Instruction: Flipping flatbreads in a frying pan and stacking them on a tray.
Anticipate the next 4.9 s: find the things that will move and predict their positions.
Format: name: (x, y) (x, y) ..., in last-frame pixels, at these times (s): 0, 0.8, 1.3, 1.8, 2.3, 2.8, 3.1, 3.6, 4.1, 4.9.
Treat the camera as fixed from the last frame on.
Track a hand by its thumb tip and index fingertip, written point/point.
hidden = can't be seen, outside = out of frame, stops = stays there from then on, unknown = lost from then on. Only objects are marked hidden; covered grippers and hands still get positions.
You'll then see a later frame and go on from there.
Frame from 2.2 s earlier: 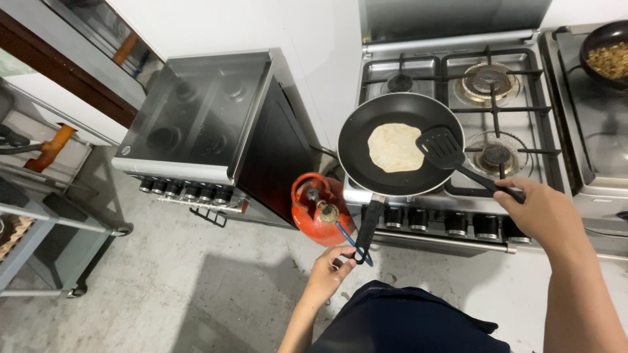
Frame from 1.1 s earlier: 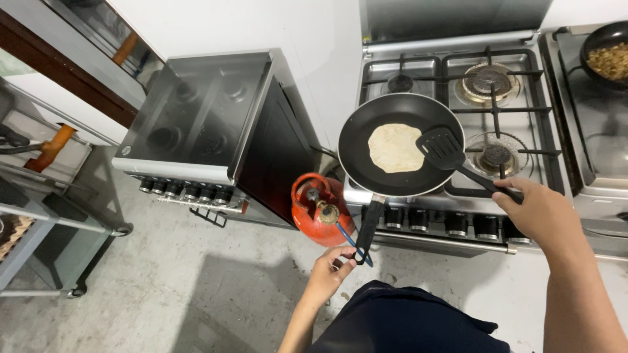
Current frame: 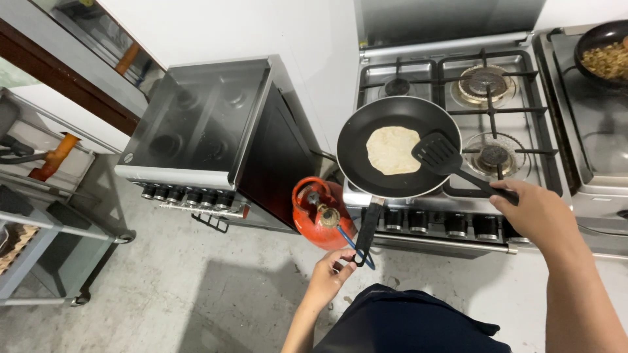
black slotted spatula: (458, 173) (473, 132) (457, 151) (406, 155) (446, 128) (450, 130) (431, 158) (442, 144) (495, 119) (461, 147)
round pale flatbread: (394, 150) (394, 150) (394, 150) (374, 143) (408, 91) (389, 161) (389, 161) (397, 149) stops
right hand: (493, 199)/(495, 184) (497, 142)/(502, 129) (485, 160)/(488, 154) (431, 168)/(434, 156) (460, 158)/(463, 141) (479, 173)/(483, 156) (463, 186)/(462, 170) (468, 175)/(470, 160) (518, 166)/(528, 154) (493, 179)/(498, 166)

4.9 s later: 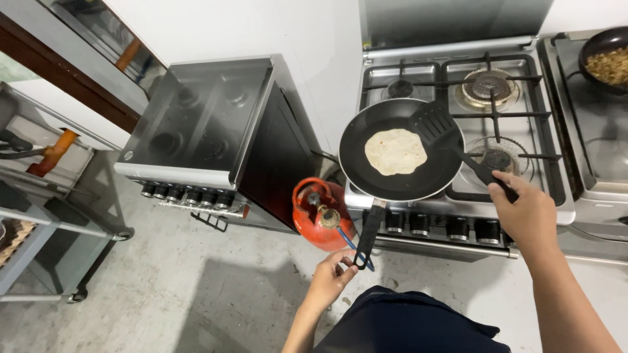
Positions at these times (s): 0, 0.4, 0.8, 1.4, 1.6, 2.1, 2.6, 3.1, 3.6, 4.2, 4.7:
black slotted spatula: (460, 153) (459, 154) (458, 154) (456, 154) (455, 155) (455, 155) (457, 155) (456, 157) (454, 157) (451, 156) (433, 158)
right hand: (491, 186)/(497, 173) (490, 186)/(494, 173) (489, 187)/(493, 174) (489, 188)/(493, 175) (489, 188)/(494, 176) (489, 188)/(494, 176) (490, 188)/(494, 176) (488, 189)/(493, 177) (487, 188)/(492, 177) (485, 185)/(489, 173) (462, 176)/(467, 164)

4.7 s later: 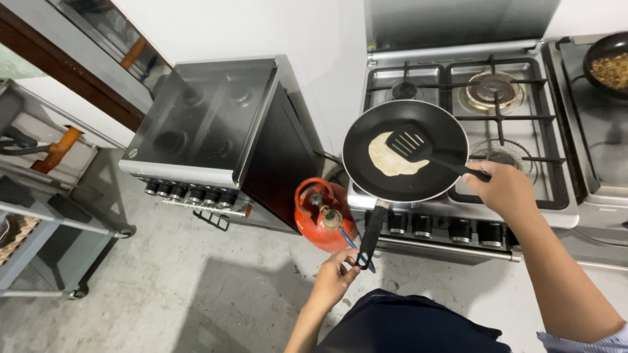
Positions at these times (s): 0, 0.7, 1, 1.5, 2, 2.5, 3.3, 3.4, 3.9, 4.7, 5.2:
black slotted spatula: (437, 161) (433, 162) (432, 161) (429, 160) (425, 165) (424, 166) (438, 144) (441, 145) (437, 153) (428, 159) (424, 164)
right hand: (466, 178)/(471, 167) (462, 173)/(463, 166) (457, 175)/(459, 166) (457, 171)/(460, 164) (453, 177)/(455, 171) (451, 175)/(453, 172) (460, 160)/(461, 155) (464, 157)/(463, 153) (464, 161)/(463, 158) (457, 164)/(457, 162) (452, 170)/(453, 169)

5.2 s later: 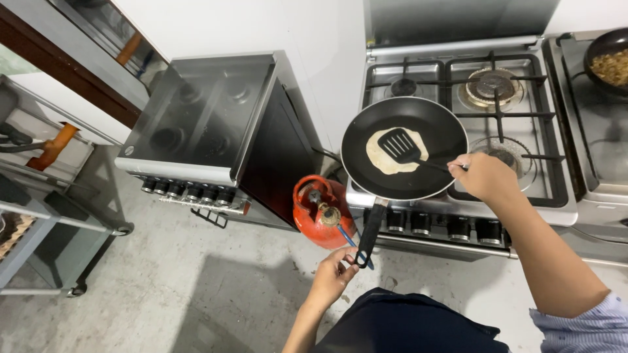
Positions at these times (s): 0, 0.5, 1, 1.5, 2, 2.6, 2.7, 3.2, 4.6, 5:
black slotted spatula: (423, 162) (422, 163) (439, 145) (474, 147) (407, 164) (448, 125) (444, 130) (462, 138) (426, 161) (426, 161)
round pale flatbread: (396, 151) (396, 151) (396, 151) (396, 151) (372, 150) (409, 113) (403, 142) stops
right hand: (451, 168)/(452, 167) (445, 172)/(447, 170) (468, 158)/(469, 155) (503, 150)/(508, 146) (436, 174)/(441, 165) (470, 167)/(472, 151) (475, 172)/(473, 157) (486, 176)/(495, 160) (450, 167)/(448, 165) (450, 168)/(448, 165)

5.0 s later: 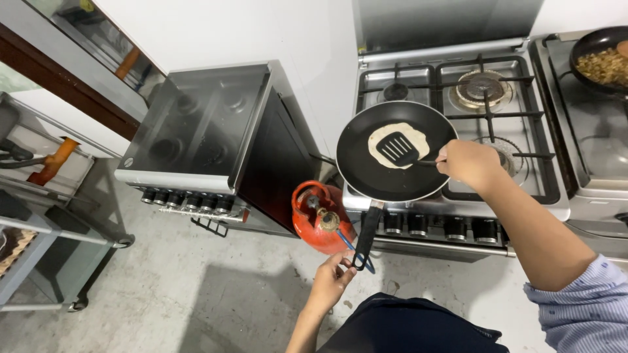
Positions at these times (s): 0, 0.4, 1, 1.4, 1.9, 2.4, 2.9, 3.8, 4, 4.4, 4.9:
black slotted spatula: (419, 161) (413, 153) (411, 159) (417, 146) (429, 159) (420, 151) (410, 157) (416, 148) (415, 148) (417, 147) (421, 157)
left hand: (355, 271)/(354, 253) (355, 271)/(355, 253) (353, 272)/(352, 253) (347, 273)/(347, 255) (337, 281)/(339, 263) (323, 286)/(325, 269) (324, 287)/(324, 271) (356, 289)/(352, 274) (360, 291)/(355, 278) (362, 297)/(355, 283) (362, 298)/(355, 284)
right hand: (443, 167)/(441, 165) (435, 163)/(435, 158) (429, 162)/(429, 156) (439, 151)/(440, 148) (454, 164)/(456, 160) (439, 156)/(444, 153) (426, 161)/(431, 159) (432, 148)/(432, 141) (432, 144)/(430, 142) (437, 145)/(438, 147) (440, 159)/(438, 154)

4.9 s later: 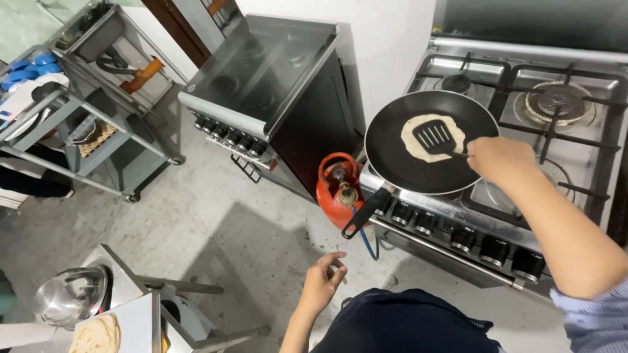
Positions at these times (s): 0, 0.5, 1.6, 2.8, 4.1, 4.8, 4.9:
black slotted spatula: (453, 153) (442, 156) (455, 156) (510, 133) (506, 158) (446, 146) (461, 138)
round pale flatbread: (433, 137) (433, 137) (433, 137) (433, 137) (433, 137) (410, 125) (423, 111)
right hand: (473, 161)/(474, 155) (464, 170)/(461, 164) (478, 167)/(476, 161) (534, 151)/(540, 136) (533, 164)/(538, 154) (470, 159)/(473, 147) (484, 158)/(488, 145)

